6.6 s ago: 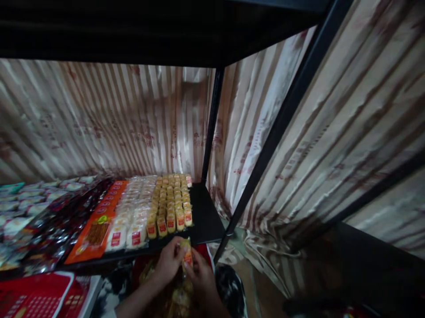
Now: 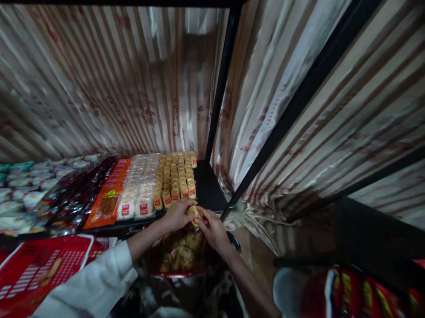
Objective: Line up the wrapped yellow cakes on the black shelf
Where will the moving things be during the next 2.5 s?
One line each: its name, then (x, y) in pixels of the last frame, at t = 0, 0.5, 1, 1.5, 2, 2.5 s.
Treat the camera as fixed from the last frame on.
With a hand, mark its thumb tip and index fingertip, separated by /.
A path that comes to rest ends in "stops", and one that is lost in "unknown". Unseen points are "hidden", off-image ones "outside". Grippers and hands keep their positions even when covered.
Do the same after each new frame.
wrapped yellow cake with red label: (195, 215) (203, 173) (199, 162) (196, 160) stops
left hand: (193, 213)/(198, 205) (199, 176)/(202, 167) (200, 172)/(200, 169) (199, 170)/(199, 168) stops
right hand: (198, 219)/(195, 207) (205, 177)/(206, 172) (200, 167)/(200, 163) (197, 165)/(197, 161) stops

